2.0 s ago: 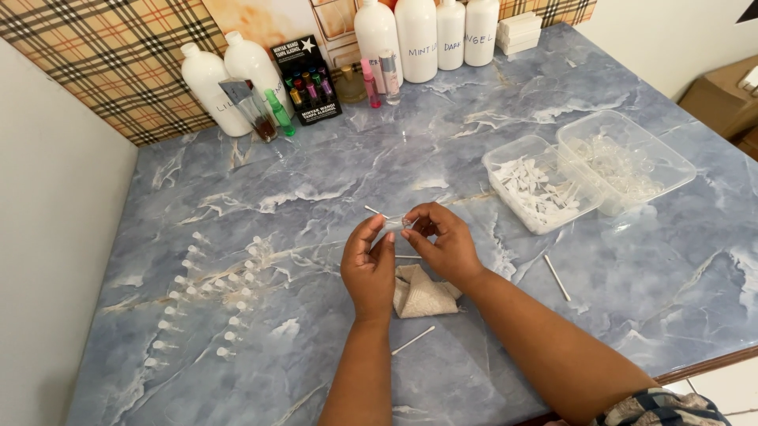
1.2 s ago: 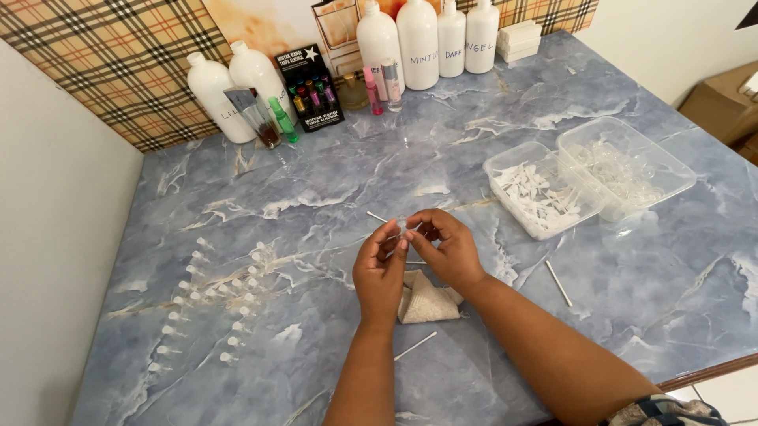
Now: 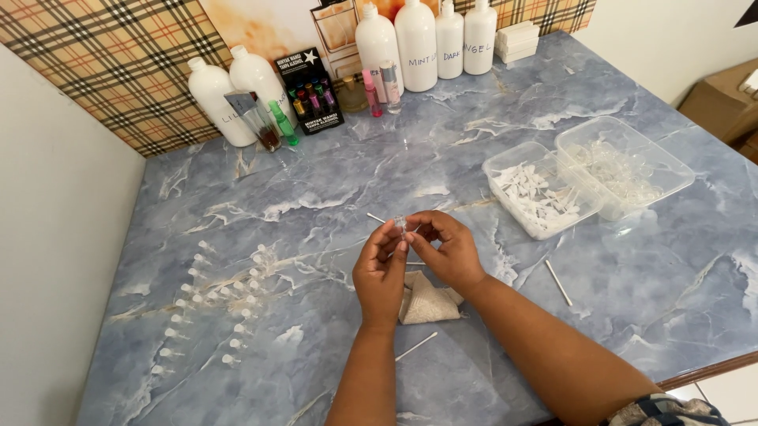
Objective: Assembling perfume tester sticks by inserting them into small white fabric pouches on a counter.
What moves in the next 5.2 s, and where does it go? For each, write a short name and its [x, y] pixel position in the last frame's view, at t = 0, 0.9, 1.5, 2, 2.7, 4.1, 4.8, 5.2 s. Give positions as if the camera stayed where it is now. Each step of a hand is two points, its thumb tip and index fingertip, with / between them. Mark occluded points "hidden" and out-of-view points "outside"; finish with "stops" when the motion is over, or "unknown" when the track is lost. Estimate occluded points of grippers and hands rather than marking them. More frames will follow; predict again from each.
small clear glass vial: [400, 227] [405, 231] [399, 231] [399, 232] [405, 233] [389, 232] [375, 231] [390, 233]
folded off-white cloth: [428, 302] [428, 302] [428, 302] [428, 302] [428, 302] [428, 302] [421, 304] [420, 270]
left hand: [403, 244]/[390, 221] [403, 244]/[395, 227] [395, 244]/[380, 224] [396, 243]/[385, 226] [409, 246]/[398, 229] [394, 241]/[383, 227] [383, 237]/[370, 224] [396, 241]/[387, 225]
right hand: [406, 234]/[408, 219] [405, 240]/[408, 219] [409, 237]/[407, 219] [411, 231]/[407, 223] [414, 225]/[408, 217] [400, 241]/[402, 226] [428, 311]/[416, 287] [414, 256]/[414, 247]

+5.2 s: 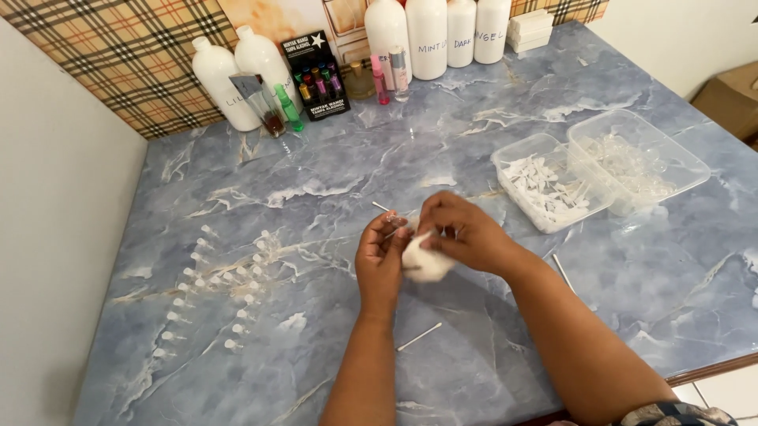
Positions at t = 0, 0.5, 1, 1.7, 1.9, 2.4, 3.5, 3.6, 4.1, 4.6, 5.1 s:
folded off-white cloth: [426, 259] [422, 240] [415, 246] [419, 245] [417, 249] stops
left hand: [402, 230]/[393, 214] [418, 236]/[409, 216] [395, 230]/[387, 213] [409, 234]/[401, 210] [407, 234]/[399, 213] [397, 232]/[385, 212] [407, 234]/[396, 214] [409, 234]/[399, 213] [399, 229]/[386, 212] stops
right hand: [420, 244]/[420, 236] [423, 213]/[418, 204] [415, 228]/[416, 218] [416, 222]/[420, 207] [412, 221]/[413, 210] stops

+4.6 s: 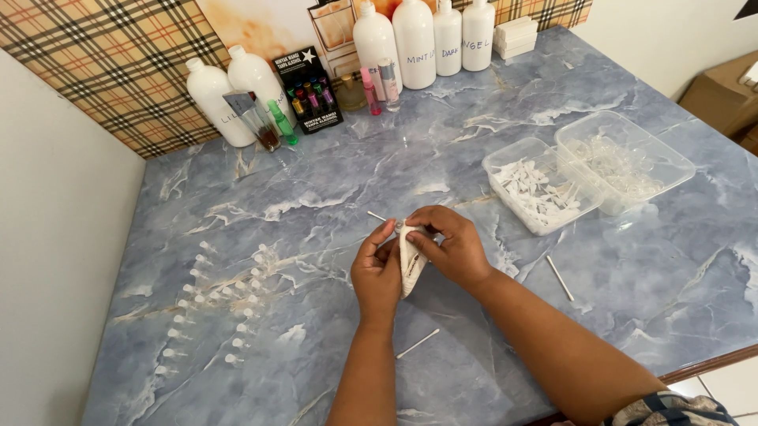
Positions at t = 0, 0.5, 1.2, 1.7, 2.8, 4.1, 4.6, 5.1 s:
small clear glass vial: [398, 225] [394, 227] hidden hidden [388, 235] [382, 234] [385, 240] [387, 245]
folded off-white cloth: [411, 259] [409, 260] [410, 262] [408, 258] [411, 255] [419, 300] stops
white cotton swab: hidden hidden hidden hidden hidden [405, 261] [409, 259] [409, 237]
left hand: [399, 241]/[390, 224] [399, 242]/[386, 222] [391, 239]/[389, 223] [391, 238]/[390, 224] [388, 238]/[390, 226] [387, 245]/[380, 219] [390, 250]/[386, 227] [389, 255]/[393, 233]
right hand: [406, 233]/[407, 222] [405, 234]/[408, 224] [404, 237]/[399, 224] [404, 239]/[403, 223] [405, 238]/[405, 226] [413, 246]/[403, 233] [425, 254]/[428, 251] [428, 233]/[432, 237]

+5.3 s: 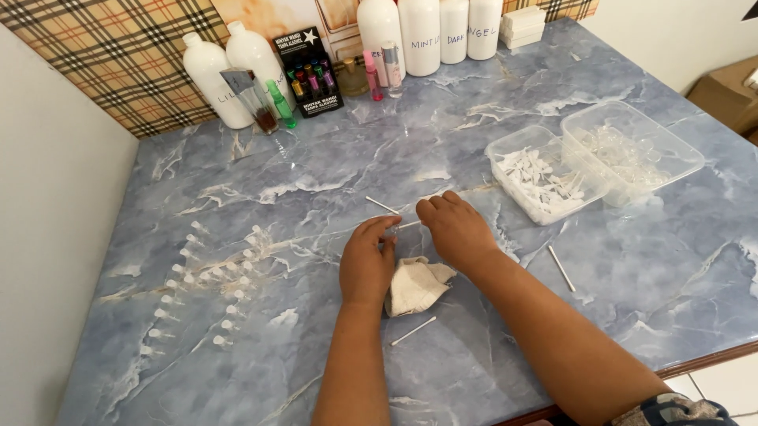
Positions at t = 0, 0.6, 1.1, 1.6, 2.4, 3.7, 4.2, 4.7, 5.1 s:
right hand: [432, 221]/[431, 222] [419, 224]/[417, 226] [416, 225]/[417, 226] [420, 217]/[420, 214] [421, 222]/[422, 223] [424, 225]/[424, 226] [424, 226]/[424, 228] [424, 222]/[422, 225] [434, 207]/[432, 209]

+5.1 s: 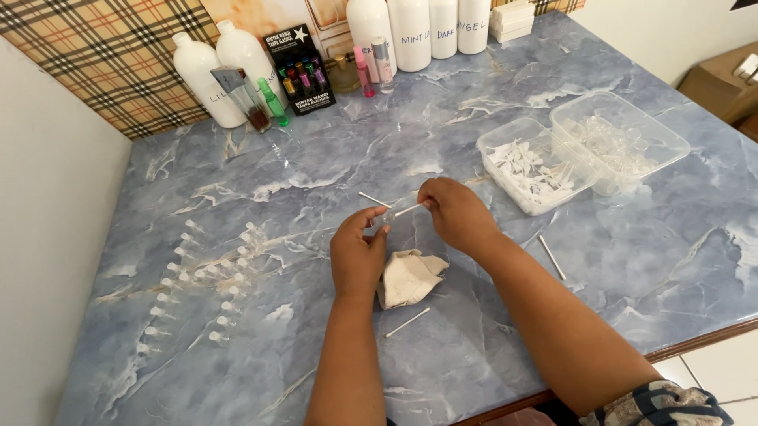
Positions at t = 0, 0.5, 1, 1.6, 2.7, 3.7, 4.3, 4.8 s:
white cotton swab: [409, 209] hidden hidden hidden hidden [416, 250] stops
left hand: [385, 230]/[383, 210] [388, 227]/[377, 208] [390, 227]/[383, 204] [394, 232]/[385, 204] [396, 236]/[380, 201] [388, 239]/[358, 201] [486, 169]/[484, 135] [518, 184]/[513, 179]
right hand: [427, 201]/[425, 204] [411, 230]/[406, 224] [403, 227]/[397, 213] [403, 231]/[398, 213] [404, 232]/[397, 212] [413, 228]/[409, 206] [483, 139]/[482, 126] [525, 188]/[521, 175]

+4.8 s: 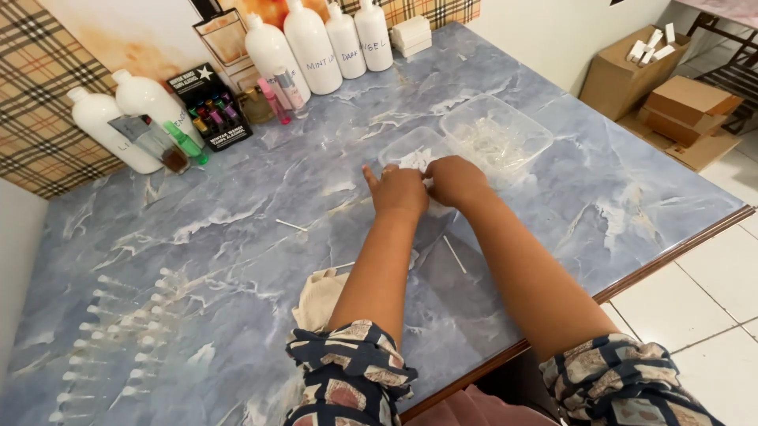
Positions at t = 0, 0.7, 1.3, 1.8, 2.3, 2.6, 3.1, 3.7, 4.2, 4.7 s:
small white plastic tester stick: hidden hidden [408, 167] [309, 218] [299, 250] [304, 246] [305, 245] [298, 240] [296, 242] [303, 239]
left hand: [423, 189]/[421, 184] [415, 183]/[421, 176] [406, 170]/[399, 166] [308, 231]/[299, 219] [297, 264]/[289, 249] [300, 258]/[292, 244] [311, 261]/[309, 246] [294, 255]/[287, 242] [288, 254]/[283, 241] [305, 258]/[298, 241]
right hand: [431, 191]/[428, 179] [427, 184]/[431, 173] [409, 174]/[408, 164] [322, 219]/[317, 210] [315, 250]/[309, 245] [316, 244]/[310, 236] [312, 243]/[304, 237] [314, 238]/[306, 232] [312, 247]/[302, 234] [312, 240]/[303, 230]

